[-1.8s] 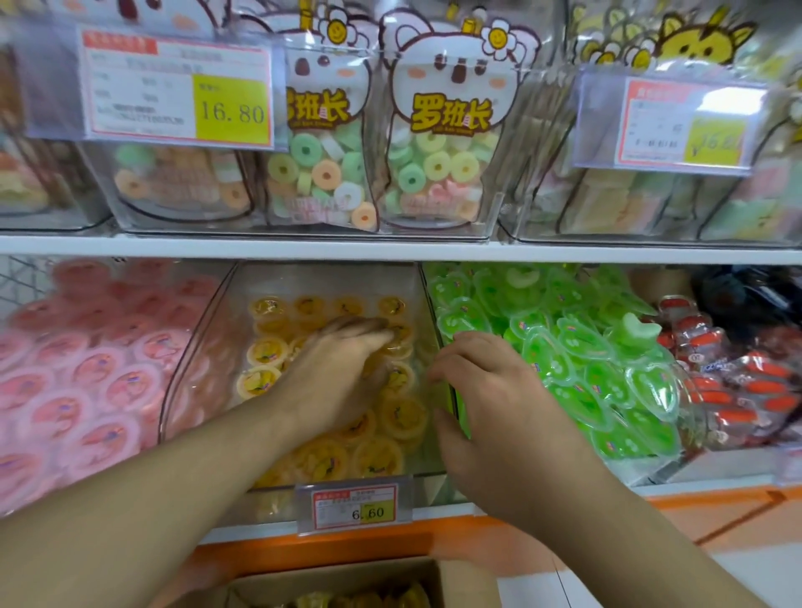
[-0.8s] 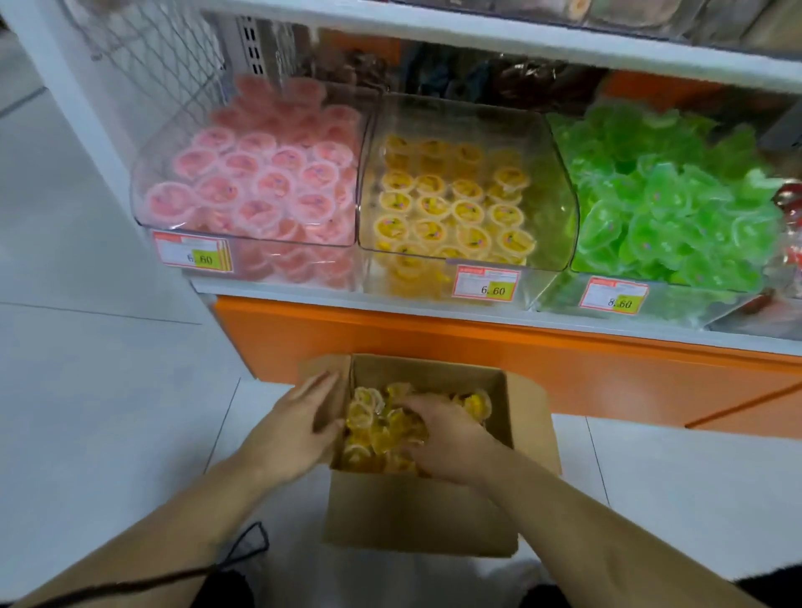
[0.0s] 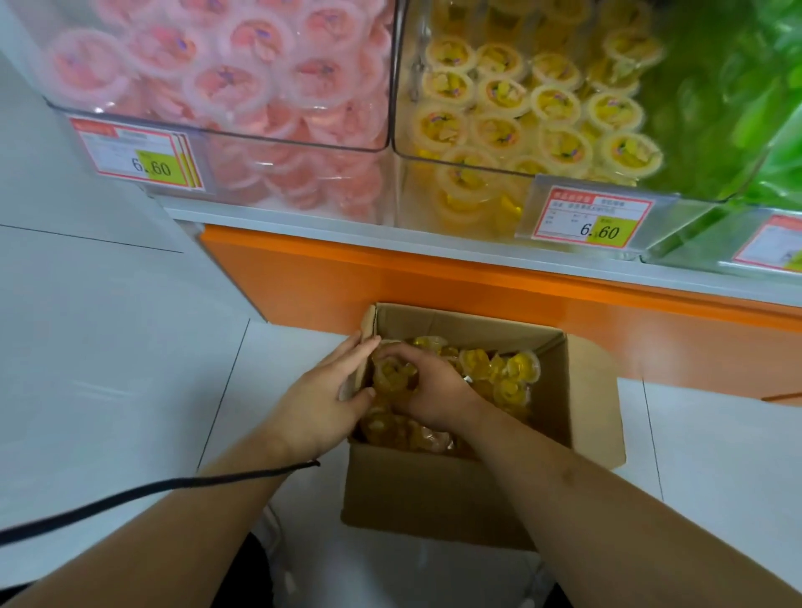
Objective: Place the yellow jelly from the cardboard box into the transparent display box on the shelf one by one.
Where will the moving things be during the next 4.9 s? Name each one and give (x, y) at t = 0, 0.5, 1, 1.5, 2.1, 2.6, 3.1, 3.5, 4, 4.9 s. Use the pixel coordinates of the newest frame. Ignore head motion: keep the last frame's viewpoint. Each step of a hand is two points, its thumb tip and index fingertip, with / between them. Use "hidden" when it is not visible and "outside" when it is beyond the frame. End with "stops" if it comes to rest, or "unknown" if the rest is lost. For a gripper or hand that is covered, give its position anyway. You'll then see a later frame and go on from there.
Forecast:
yellow jelly cup: (393, 374) (482, 334) (589, 224) (590, 112) (566, 52) (574, 45) hidden hidden hidden hidden
yellow jelly cup: hidden (445, 340) (507, 215) (499, 59) outside outside (542, 11) (564, 9) (515, 34) (507, 33)
left hand: (375, 390)/(381, 332) (467, 344)/(459, 337) (563, 231)/(555, 219) (611, 72)/(554, 56) (541, 4)/outside (559, 3)/outside (546, 70)/outside (521, 28)/outside (449, 52)/outside (443, 66)/outside
right hand: (391, 403)/(379, 354) (445, 371)/(442, 303) (597, 290)/(630, 166) (586, 137)/(634, 47) (539, 43)/(585, 16) (588, 55)/(593, 6) (582, 24)/outside (544, 30)/outside (489, 49)/(524, 20) (527, 74)/outside

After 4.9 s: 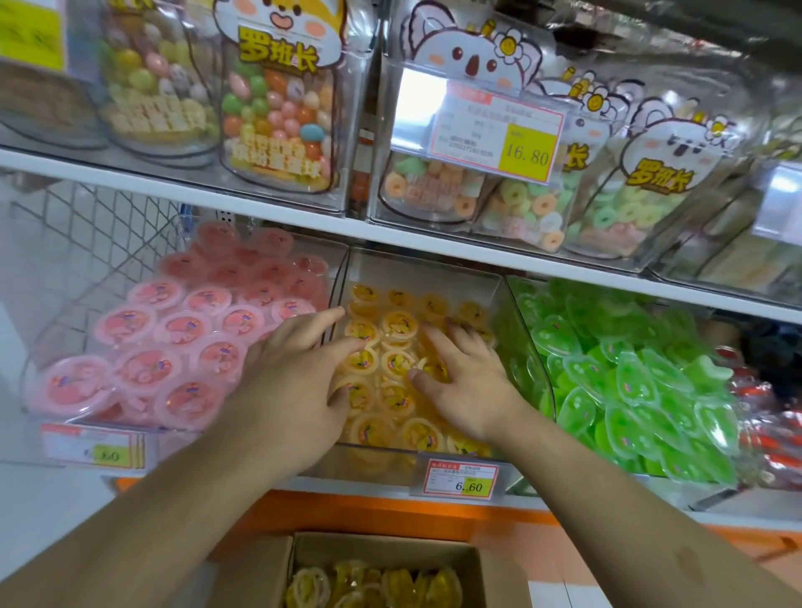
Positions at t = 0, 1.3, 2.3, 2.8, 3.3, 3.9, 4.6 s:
yellow jelly cup: hidden hidden hidden (318, 605) outside (338, 561) (337, 335)
yellow jelly cup: hidden hidden hidden hidden hidden (393, 569) (394, 337)
left hand: (351, 381)/(369, 330) outside/(296, 571) outside/(299, 592) outside/(326, 584) outside/(304, 588) (358, 578)/(345, 561) (344, 328)/(336, 336)
right hand: (411, 366)/(423, 317) outside outside (336, 586)/(333, 593) outside (410, 565)/(404, 562) (378, 362)/(396, 312)

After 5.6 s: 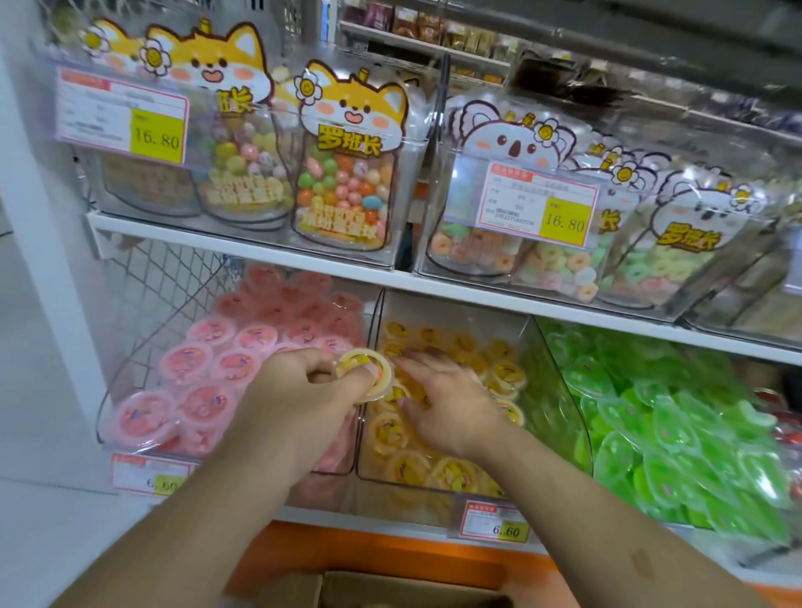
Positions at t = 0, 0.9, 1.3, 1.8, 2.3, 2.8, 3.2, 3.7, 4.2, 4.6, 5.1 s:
yellow jelly cup: (365, 374) (411, 383) (394, 385) stops
yellow jelly cup: hidden hidden hidden hidden hidden hidden hidden outside (441, 600) (474, 512) (449, 400)
yellow jelly cup: hidden hidden hidden hidden hidden hidden hidden hidden outside (450, 544) (414, 421)
left hand: (376, 363)/(363, 374) (381, 381)/(379, 362) (373, 409)/(375, 370) (368, 412)/(372, 366) (392, 502)/(389, 481) outside/(318, 607) outside/(322, 600) outside outside (476, 577)/(499, 493) (432, 441)/(428, 404)
right hand: (398, 397)/(392, 348) (401, 410)/(422, 369) (387, 406)/(400, 384) (409, 421)/(399, 380) (467, 491)/(448, 466) outside outside outside outside/(440, 587) (490, 507)/(481, 496) (452, 405)/(468, 394)

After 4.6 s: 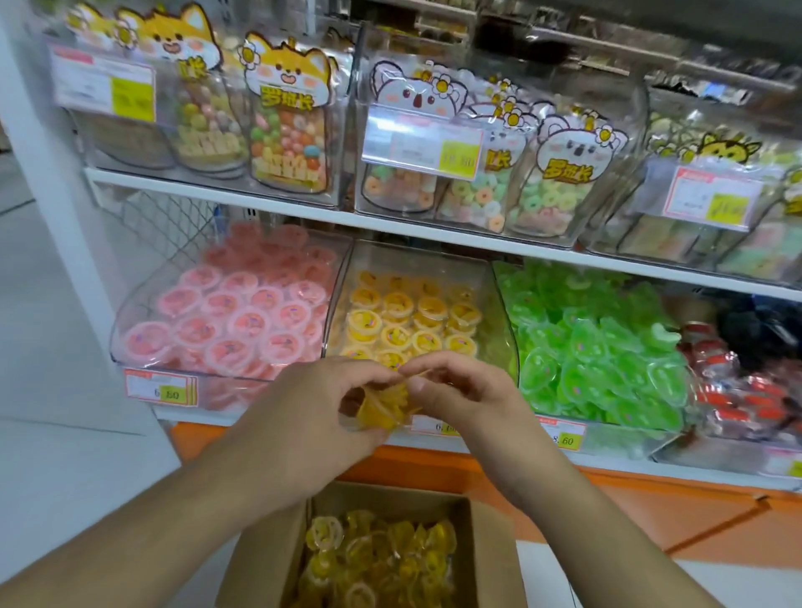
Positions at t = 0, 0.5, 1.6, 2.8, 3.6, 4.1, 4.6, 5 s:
yellow jelly cup: (402, 395) (402, 328) (395, 328) stops
yellow jelly cup: (377, 410) (363, 338) (368, 347) (431, 329) stops
left hand: (396, 432)/(414, 373) (376, 350)/(373, 322) (376, 363)/(374, 327) (448, 343)/(441, 314) (440, 351)/(445, 320) (413, 432)/(422, 424) (313, 556)/(309, 501) (302, 542)/(302, 490)
right hand: (412, 387)/(406, 381) (401, 329)/(416, 321) (412, 343)/(406, 324) (488, 330)/(490, 326) (489, 337)/(490, 333) (469, 404)/(455, 386) (355, 571)/(343, 514) (308, 572)/(309, 507)

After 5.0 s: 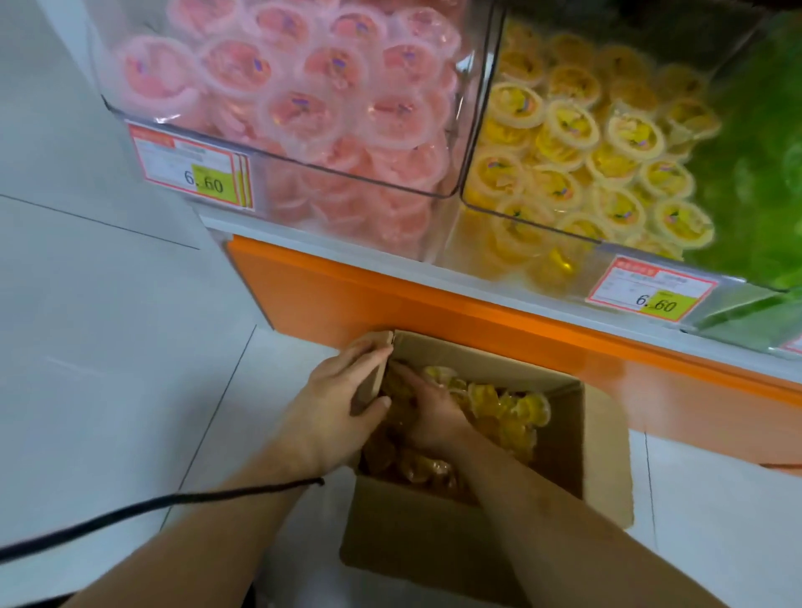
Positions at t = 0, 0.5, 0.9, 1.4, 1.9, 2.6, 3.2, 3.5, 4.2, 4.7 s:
yellow jelly cup: hidden (403, 396) (489, 373) (635, 282) (747, 123) (692, 165) (701, 154) stops
yellow jelly cup: hidden (402, 432) (493, 419) outside outside outside outside outside (515, 161) (513, 150)
left hand: (387, 397)/(387, 341) (382, 396)/(389, 352) (507, 379)/(465, 363) (736, 333)/(758, 253) outside (741, 190)/(757, 132) (761, 192)/(774, 125) outside (522, 96)/(535, 3) (525, 90)/outside
right hand: (387, 420)/(389, 356) (398, 432)/(398, 371) (484, 454)/(491, 342) outside outside outside outside outside (544, 119)/(553, 135) (591, 187)/(530, 161)

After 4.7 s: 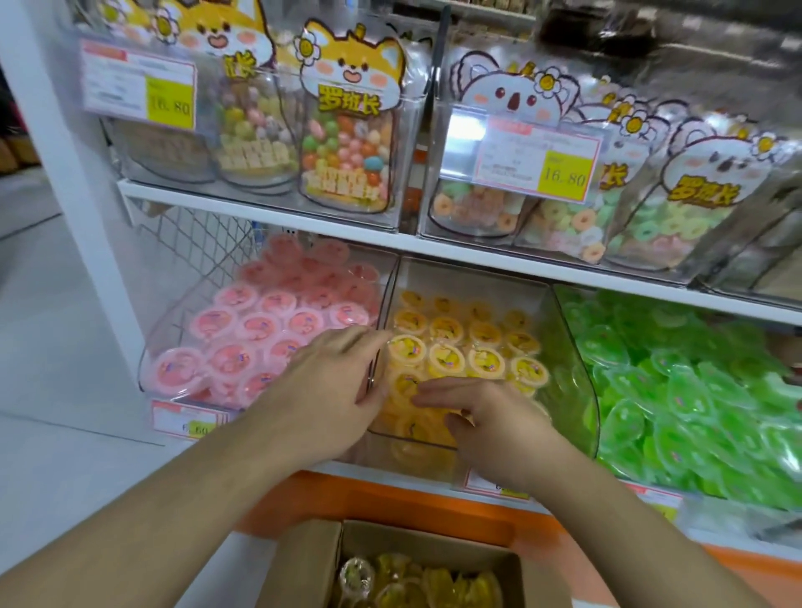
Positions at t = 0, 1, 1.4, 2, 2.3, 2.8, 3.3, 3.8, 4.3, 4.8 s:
yellow jelly cup: hidden hidden hidden hidden hidden outside (438, 517) (439, 401) (449, 392) hidden
yellow jelly cup: hidden hidden hidden hidden hidden hidden (473, 580) (524, 459) (525, 433) (531, 409)
left hand: (390, 374)/(394, 320) (388, 386)/(394, 322) (388, 508)/(404, 457) outside/(334, 529) outside/(333, 532) (365, 591)/(366, 540) (444, 575)/(434, 490) (468, 438)/(467, 357) (466, 410)/(459, 381) (518, 377)/(516, 394)
right hand: (449, 411)/(409, 398) (432, 410)/(399, 378) (442, 535)/(425, 494) outside/(370, 604) outside outside/(371, 582) (473, 551)/(475, 517) (533, 419)/(530, 437) (526, 408)/(532, 413) (523, 410)/(535, 378)

